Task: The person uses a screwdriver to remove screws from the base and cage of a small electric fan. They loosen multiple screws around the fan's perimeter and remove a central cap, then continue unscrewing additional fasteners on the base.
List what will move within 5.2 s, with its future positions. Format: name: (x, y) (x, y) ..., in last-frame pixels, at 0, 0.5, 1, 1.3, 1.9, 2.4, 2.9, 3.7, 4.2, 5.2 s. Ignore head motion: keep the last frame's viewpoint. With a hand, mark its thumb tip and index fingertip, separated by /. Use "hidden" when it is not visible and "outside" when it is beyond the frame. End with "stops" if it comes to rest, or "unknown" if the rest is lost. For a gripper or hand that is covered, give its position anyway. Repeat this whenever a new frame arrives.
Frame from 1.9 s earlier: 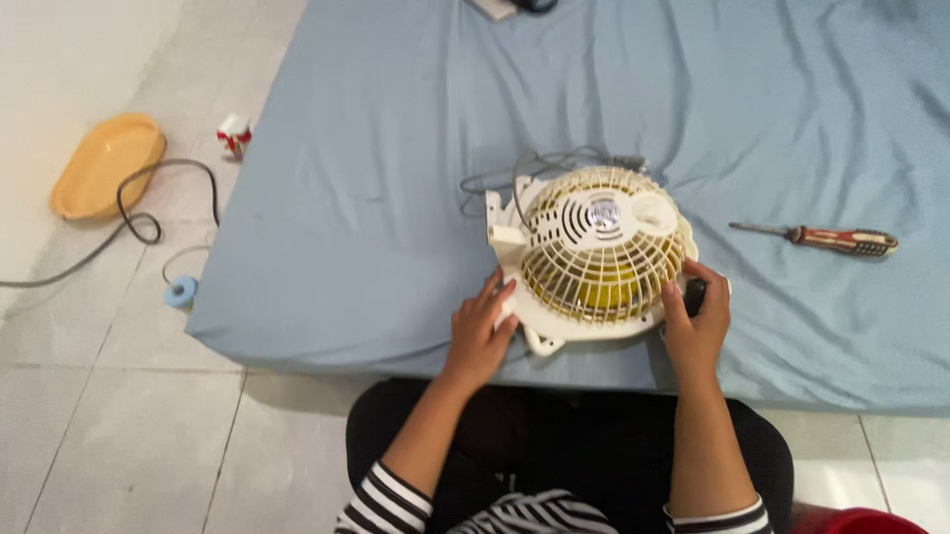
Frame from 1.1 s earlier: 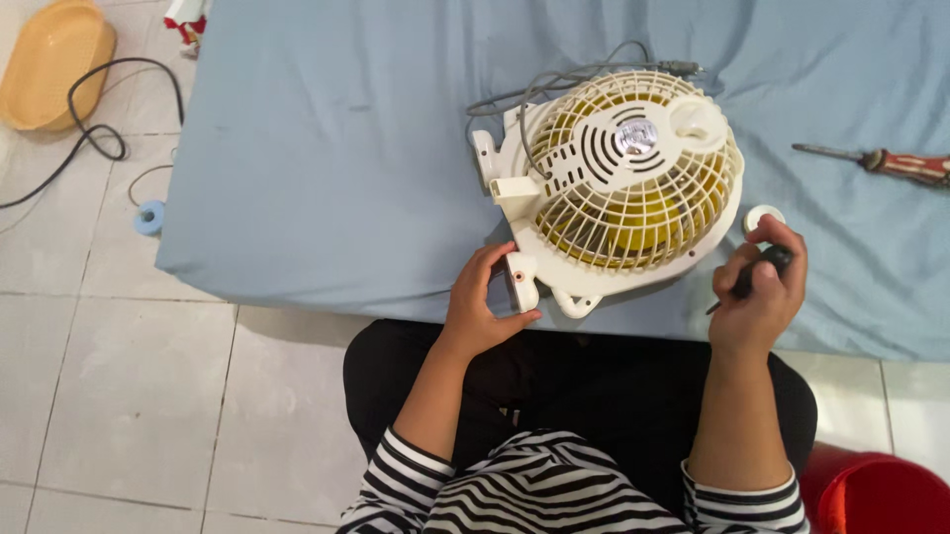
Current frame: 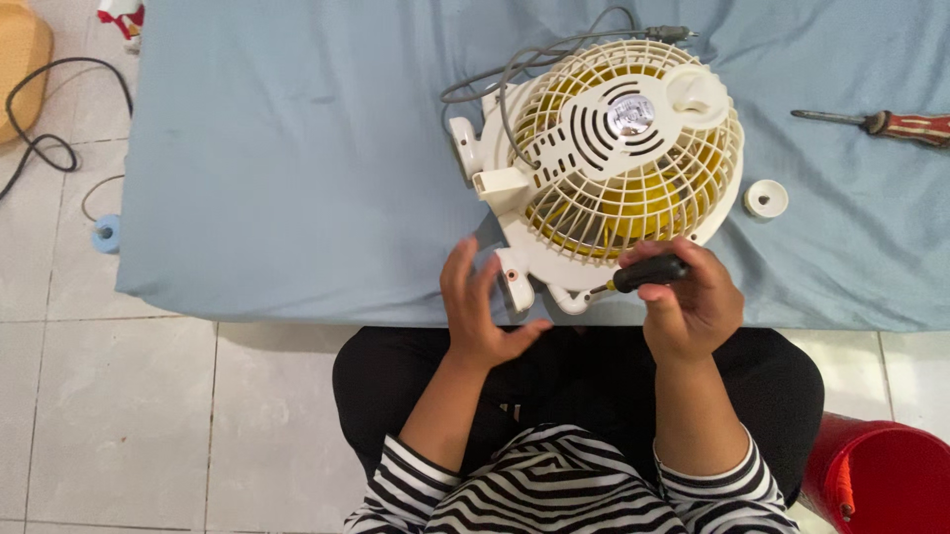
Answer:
black-handled screwdriver with yellow collar: (635, 276) (609, 286) (630, 284) (649, 279) (604, 297) (547, 297) (538, 299) (526, 298) (527, 305) (549, 309)
left hand: (550, 321)/(498, 258) (565, 314)/(556, 295) (550, 314)/(480, 245) (548, 325)/(497, 255) (556, 335)/(522, 268) (556, 332)/(522, 271) (556, 334)/(519, 271) (550, 338)/(519, 274) (554, 342)/(518, 274) (555, 343)/(518, 278)
right hand: (640, 291)/(674, 244) (596, 297)/(625, 256) (642, 293)/(655, 247) (666, 290)/(689, 240) (621, 310)/(659, 278) (543, 308)/(557, 276) (551, 310)/(546, 293) (521, 322)/(526, 297) (533, 332)/(529, 302) (563, 320)/(569, 301)

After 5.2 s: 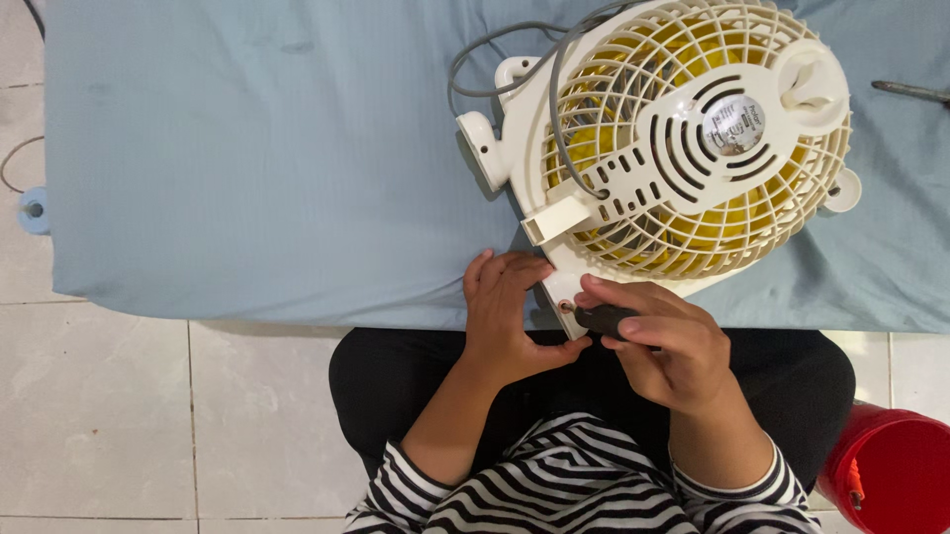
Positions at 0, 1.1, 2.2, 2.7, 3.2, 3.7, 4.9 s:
black-handled screwdriver with yellow collar: (597, 317) (582, 323) (567, 310) (564, 307) (562, 305) (562, 303) (577, 311)
left hand: (587, 337)/(547, 268) (580, 333)/(544, 260) (579, 320)/(539, 253) (578, 318)/(539, 251) (578, 316)/(534, 255) (574, 304)/(520, 269) (578, 309)/(539, 251)
right hand: (609, 326)/(628, 316) (570, 343)/(583, 330) (557, 328)/(580, 299) (568, 331)/(568, 306) (556, 332)/(570, 307) (564, 318)/(571, 300) (604, 317)/(581, 310)

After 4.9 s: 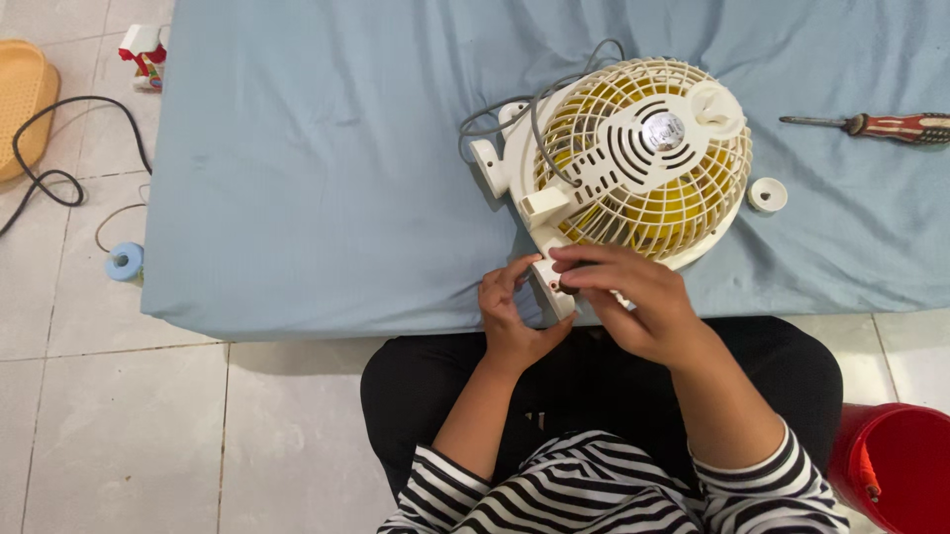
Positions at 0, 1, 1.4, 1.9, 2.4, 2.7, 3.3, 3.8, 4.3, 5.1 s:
small white electric fan with yellow blades: (631, 169) (654, 163) (654, 163) (654, 163) (654, 163) (654, 163) (654, 163) (654, 163) (652, 171) (648, 173)
black-handled screwdriver with yellow collar: (567, 282) (668, 286) (637, 281) (683, 285) (663, 281) (714, 259) (678, 275) (660, 280) (635, 291) (629, 295)
left hand: (575, 311)/(538, 260) (573, 321)/(564, 319) (609, 335)/(612, 307) (603, 344)/(610, 328) (609, 328)/(597, 328) (604, 314)/(597, 309) (608, 307)/(613, 332) (589, 304)/(616, 300) (582, 303)/(594, 282) (580, 301)/(592, 295)
right hand: (590, 290)/(569, 275) (678, 300)/(713, 272) (639, 292)/(670, 266) (728, 284)/(750, 256) (706, 265)/(723, 236) (766, 241)/(780, 217) (722, 263)/(744, 236) (669, 285)/(697, 277) (635, 293)/(658, 284) (625, 305)/(646, 277)

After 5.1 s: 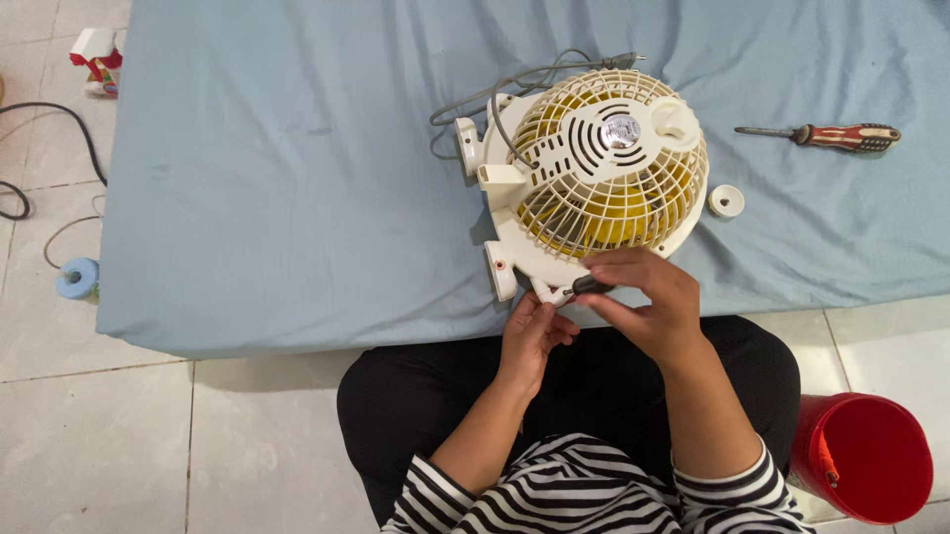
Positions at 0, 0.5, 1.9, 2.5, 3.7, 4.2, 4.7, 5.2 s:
left hand: (546, 300)/(558, 294) (546, 298)/(558, 294) (579, 292)/(577, 262) (568, 293)/(568, 274) (569, 297)/(571, 265) (576, 296)/(581, 265) (586, 299)/(596, 259) (588, 292)/(580, 255)
right hand: (582, 296)/(599, 268) (582, 307)/(597, 284) (571, 299)/(578, 257) (585, 289)/(581, 265) (586, 295)/(580, 274) (589, 287)/(580, 272) (585, 291)/(592, 271) (574, 290)/(582, 268)

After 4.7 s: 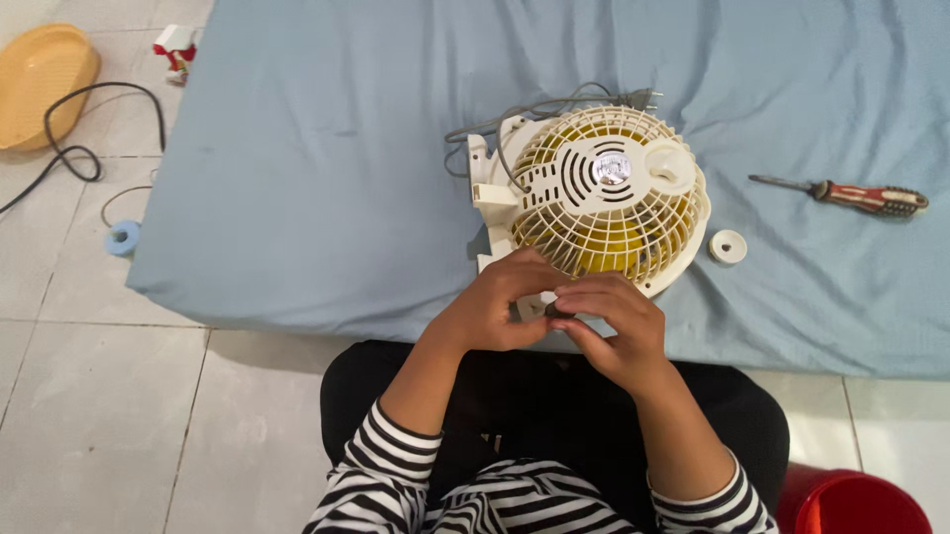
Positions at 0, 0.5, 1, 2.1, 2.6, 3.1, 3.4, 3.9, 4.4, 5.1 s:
left hand: (558, 328)/(573, 290) (563, 322)/(559, 284) (551, 324)/(559, 295) (552, 322)/(559, 286) (549, 327)/(558, 293) (553, 327)/(559, 293) (551, 325)/(559, 297) (531, 324)/(538, 305) (544, 329)/(542, 317) (545, 327)/(542, 319)
right hand: (558, 320)/(565, 301) (547, 318)/(555, 296) (559, 325)/(565, 307) (552, 323)/(565, 302) (550, 325)/(567, 305) (547, 318)/(573, 304) (553, 326)/(570, 309) (560, 325)/(587, 305) (556, 325)/(588, 305) (572, 323)/(578, 308)

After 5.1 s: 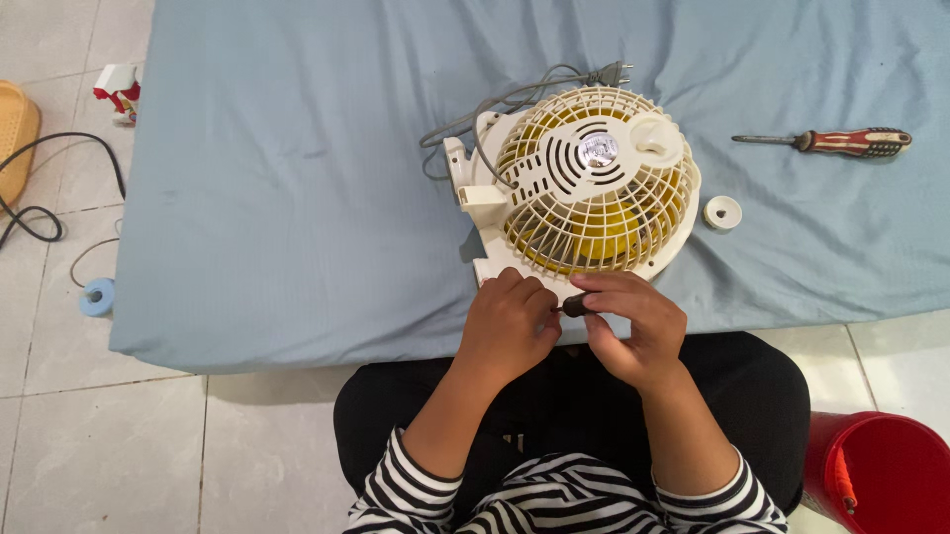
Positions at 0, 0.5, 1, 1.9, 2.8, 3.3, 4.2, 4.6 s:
black-handled screwdriver with yellow collar: (574, 306) (577, 302) (580, 302) (578, 300) (582, 300) (583, 300) (604, 295) (613, 294)
right hand: (583, 313)/(588, 297) (593, 309)/(591, 289) (595, 310)/(598, 288) (583, 309)/(596, 287) (575, 309)/(597, 276) (579, 309)/(603, 284) (613, 302)/(636, 284) (635, 299)/(655, 280)

